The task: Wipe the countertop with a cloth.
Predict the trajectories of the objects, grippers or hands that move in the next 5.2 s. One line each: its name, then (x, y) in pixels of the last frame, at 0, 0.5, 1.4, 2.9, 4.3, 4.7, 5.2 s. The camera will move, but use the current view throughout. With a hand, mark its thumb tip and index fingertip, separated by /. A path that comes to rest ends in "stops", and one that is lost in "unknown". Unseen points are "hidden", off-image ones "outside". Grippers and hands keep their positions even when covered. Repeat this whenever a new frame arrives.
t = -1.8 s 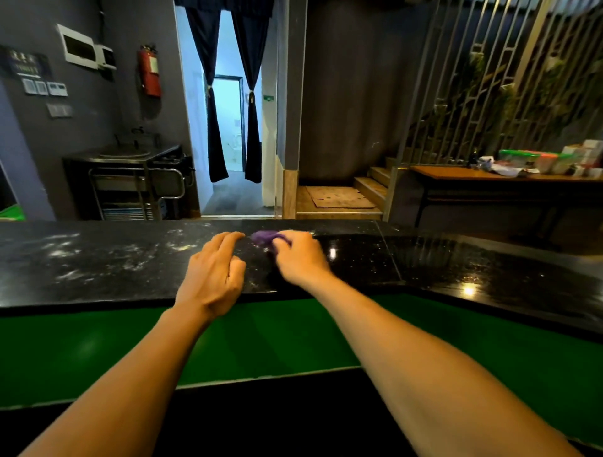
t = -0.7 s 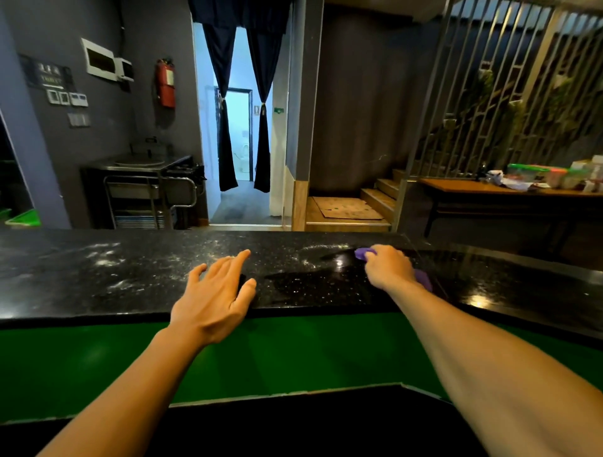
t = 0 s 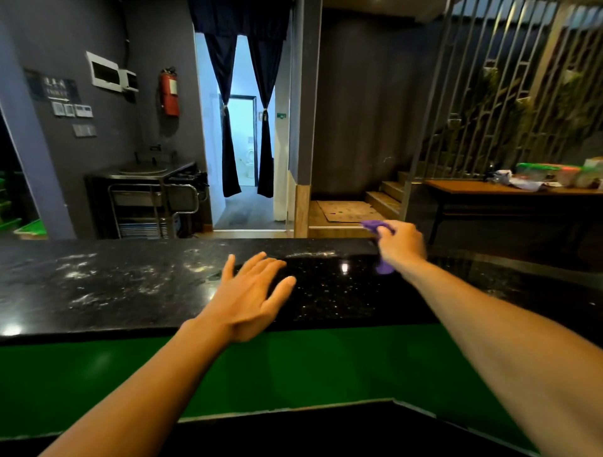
purple cloth: (383, 243) (368, 242) (329, 239) (287, 245) (147, 260) (201, 236) (113, 260)
left hand: (289, 276)/(286, 255) (332, 266)/(326, 251) (324, 267)/(325, 267) (117, 285)/(124, 287) (51, 281)/(81, 256) (4, 296)/(34, 270) outside/(21, 261)
right hand: (383, 225)/(375, 224) (359, 245)/(355, 243) (329, 239)/(322, 241) (293, 242)/(284, 251) (160, 249)/(147, 251) (191, 240)/(191, 241) (119, 251)/(102, 254)

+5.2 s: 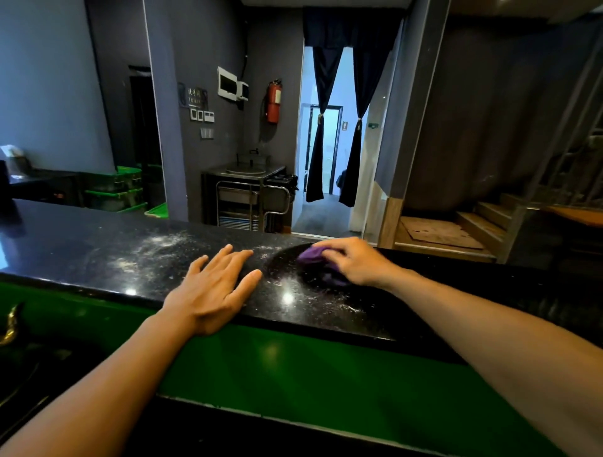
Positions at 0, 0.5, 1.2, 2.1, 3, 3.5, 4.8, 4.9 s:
purple cloth: (318, 258) (268, 245) (268, 251) (357, 287) (310, 320) (536, 302) (282, 307) (263, 305)
left hand: (256, 272)/(252, 247) (251, 268)/(244, 235) (235, 265)/(249, 239) (254, 281)/(268, 264) (234, 274)/(257, 260) (321, 302)/(333, 281) (210, 296)/(227, 266) (167, 301)/(182, 271)
right hand: (325, 251)/(310, 250) (273, 246)/(263, 245) (273, 251)/(262, 250) (350, 289)/(331, 283) (235, 320)/(245, 307) (543, 312)/(547, 295) (225, 319)/(239, 299) (218, 319)/(242, 297)

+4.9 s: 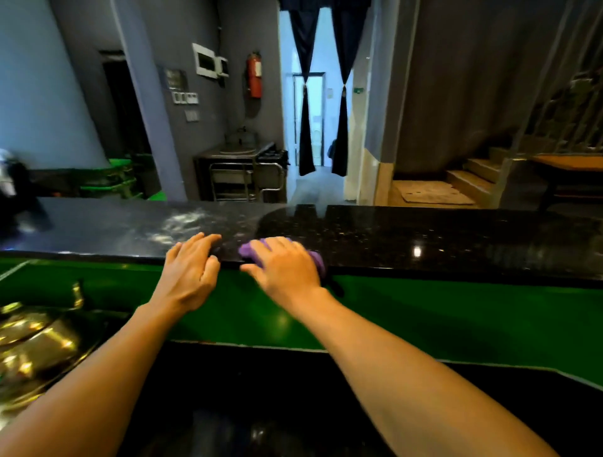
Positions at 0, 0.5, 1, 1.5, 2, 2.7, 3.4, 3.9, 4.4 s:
purple cloth: (281, 255) (215, 256) (204, 232) (221, 222) (232, 199) (206, 208) (199, 202) (137, 233) (148, 230)
left hand: (209, 257)/(213, 236) (128, 250)/(125, 228) (112, 240)/(123, 225) (124, 234)/(132, 217) (134, 228)/(135, 223) (147, 224)/(147, 212) (140, 217)/(142, 208) (108, 211)/(124, 200) (117, 215)/(136, 208)
right hand: (248, 268)/(263, 251) (165, 275)/(194, 239) (205, 238)/(197, 217) (212, 215)/(216, 221) (237, 195)/(228, 196) (203, 207)/(201, 207) (191, 204)/(195, 203) (144, 225)/(132, 227) (152, 230)/(142, 230)

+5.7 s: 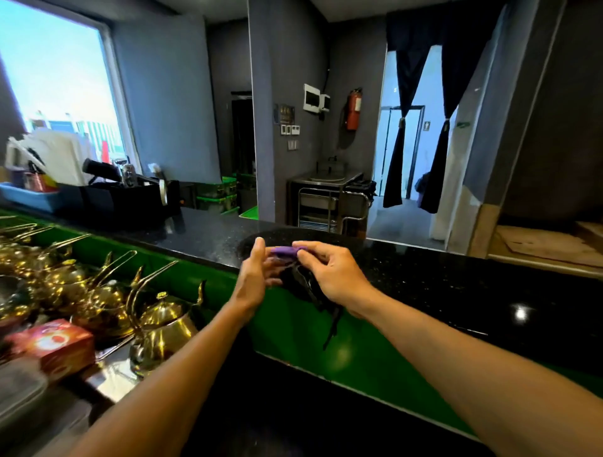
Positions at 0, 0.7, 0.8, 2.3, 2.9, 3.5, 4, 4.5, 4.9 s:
purple cloth: (294, 264) (187, 201) (185, 201) (255, 216) (257, 217) (275, 236) (276, 249) (258, 239) (372, 292)
left hand: (264, 236)/(292, 252) (195, 202)/(195, 216) (193, 202)/(190, 215) (257, 218)/(253, 217) (256, 220)/(251, 217) (263, 235)/(267, 232) (271, 249)/(274, 246) (262, 240)/(257, 238) (359, 288)/(365, 285)
right hand: (298, 254)/(291, 246) (265, 215)/(264, 240) (265, 219)/(267, 241) (299, 226)/(302, 237) (309, 224)/(309, 234) (317, 220)/(317, 227) (309, 220)/(310, 227) (414, 272)/(418, 283) (454, 289)/(457, 287)

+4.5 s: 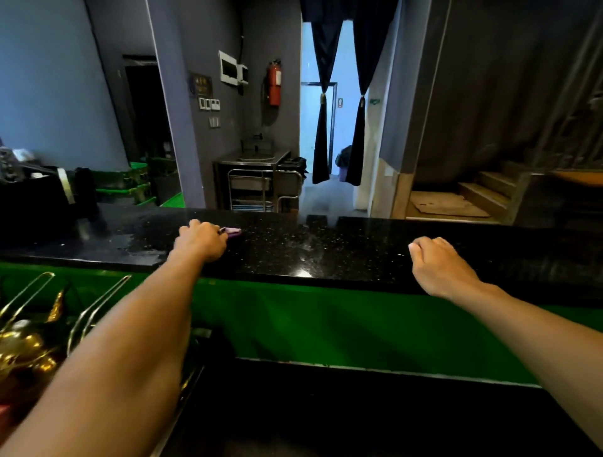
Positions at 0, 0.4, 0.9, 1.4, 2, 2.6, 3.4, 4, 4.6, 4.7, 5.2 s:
purple cloth: (229, 232) (383, 271) (471, 280) (527, 288) (589, 299) (542, 254) outside outside outside outside outside
left hand: (235, 233)/(226, 231) (373, 270)/(371, 264) (469, 282)/(462, 274) (522, 288)/(511, 279) (582, 292)/(569, 282) (548, 257)/(531, 259) outside outside outside/(586, 401) outside/(563, 421) outside
right hand: (415, 244)/(414, 253) (457, 254)/(451, 251) (508, 260)/(490, 254) (579, 286)/(554, 271) outside outside outside outside outside/(602, 429) outside outside

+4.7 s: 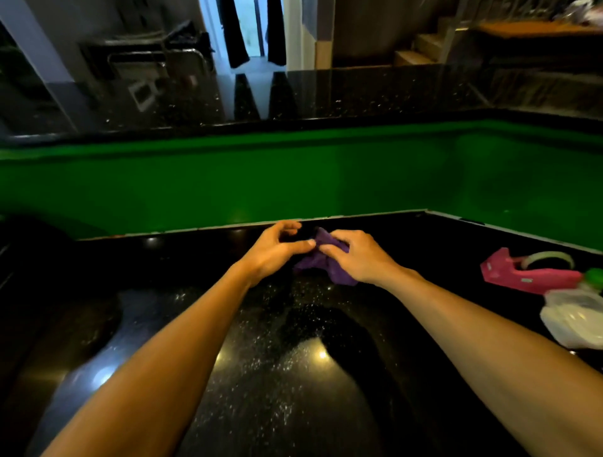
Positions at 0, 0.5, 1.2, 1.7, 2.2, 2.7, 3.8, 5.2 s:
purple cloth: (325, 256) (362, 285) (283, 321) (232, 322) (250, 275) (171, 344) (97, 298) (56, 355)
left hand: (313, 244)/(303, 228) (279, 326)/(273, 308) (259, 327)/(260, 322) (196, 344)/(197, 339) (128, 355)/(132, 346) (93, 362)/(102, 353) (31, 371)/(46, 363) outside
right hand: (320, 248)/(323, 252) (357, 275)/(368, 270) (278, 335)/(275, 314) (229, 340)/(228, 315) (245, 274)/(255, 260) (179, 334)/(175, 320) (84, 308)/(85, 297) (35, 381)/(22, 360)

